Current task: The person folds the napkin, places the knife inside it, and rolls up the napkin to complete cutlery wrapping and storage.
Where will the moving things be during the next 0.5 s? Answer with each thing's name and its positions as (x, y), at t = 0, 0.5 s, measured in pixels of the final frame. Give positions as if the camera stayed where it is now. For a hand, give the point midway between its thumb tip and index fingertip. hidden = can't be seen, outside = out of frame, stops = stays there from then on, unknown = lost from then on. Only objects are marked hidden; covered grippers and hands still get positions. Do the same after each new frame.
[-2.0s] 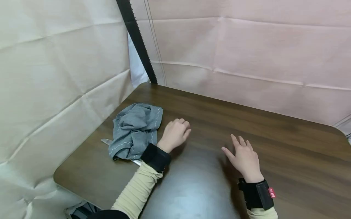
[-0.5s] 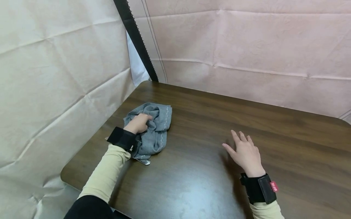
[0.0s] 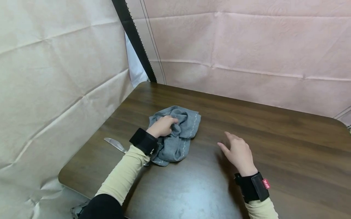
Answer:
gray cloth napkin with white stitching: (175, 134) (189, 140)
left hand: (173, 125) (188, 131)
right hand: (220, 138) (198, 135)

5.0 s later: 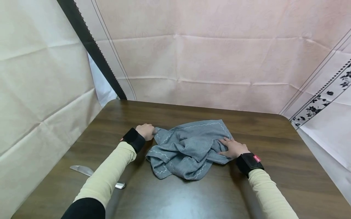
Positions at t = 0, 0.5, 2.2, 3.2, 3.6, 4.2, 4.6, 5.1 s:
gray cloth napkin with white stitching: (190, 148) (194, 146) (197, 141) (184, 146) (180, 152) (188, 152) (188, 153) (192, 157)
left hand: (153, 134) (145, 133) (173, 146) (156, 177) (157, 188) (163, 158) (162, 149) (162, 149)
right hand: (217, 147) (224, 148) (222, 135) (220, 134) (220, 134) (212, 169) (216, 176) (230, 197)

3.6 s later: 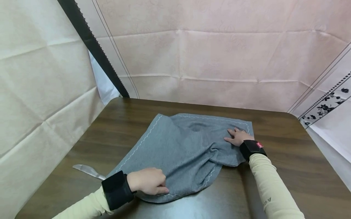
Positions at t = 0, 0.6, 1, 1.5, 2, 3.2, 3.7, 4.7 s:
gray cloth napkin with white stitching: (184, 152) (192, 153) (192, 154) (196, 158) (198, 163) (199, 160) (201, 159) (199, 152)
left hand: (159, 190) (166, 159) (165, 149) (165, 149) (165, 147) (161, 124) (158, 119) (161, 133)
right hand: (225, 134) (217, 171) (221, 178) (236, 201) (245, 188) (234, 147) stops

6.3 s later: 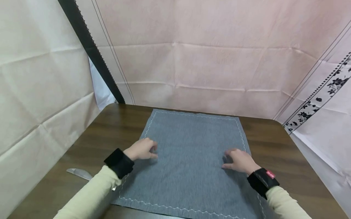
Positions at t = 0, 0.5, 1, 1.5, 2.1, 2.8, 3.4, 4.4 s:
gray cloth napkin with white stitching: (193, 153) (193, 155) (193, 155) (193, 156) (195, 156) (197, 155) (199, 154) (207, 150)
left hand: (156, 156) (139, 187) (128, 201) (127, 192) (147, 166) (149, 156) (159, 157) (185, 166)
right hand: (223, 163) (238, 193) (244, 203) (235, 193) (149, 182) (160, 162) (188, 142) (218, 128)

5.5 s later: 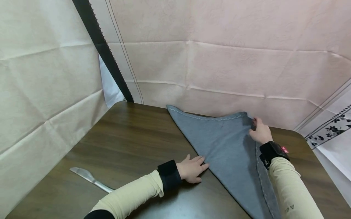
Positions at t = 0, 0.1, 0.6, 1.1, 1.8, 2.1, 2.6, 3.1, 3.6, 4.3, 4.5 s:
gray cloth napkin with white stitching: (229, 149) (229, 149) (227, 151) (224, 149) (206, 153) (203, 155) (202, 157) (202, 157) (202, 161) (202, 165) (202, 166)
right hand: (251, 124) (250, 125) (234, 158) (229, 166) (222, 168) (220, 169) (233, 179) (270, 195) (273, 204) (277, 209) (277, 209)

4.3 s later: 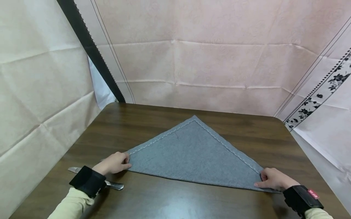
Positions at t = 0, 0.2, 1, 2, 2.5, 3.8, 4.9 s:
silver table knife: (94, 177) (94, 177) (96, 177) (102, 179) (109, 174) (123, 167) (144, 161)
left hand: (127, 165) (123, 164) (94, 177) (106, 183) (113, 178) (128, 170) (147, 163)

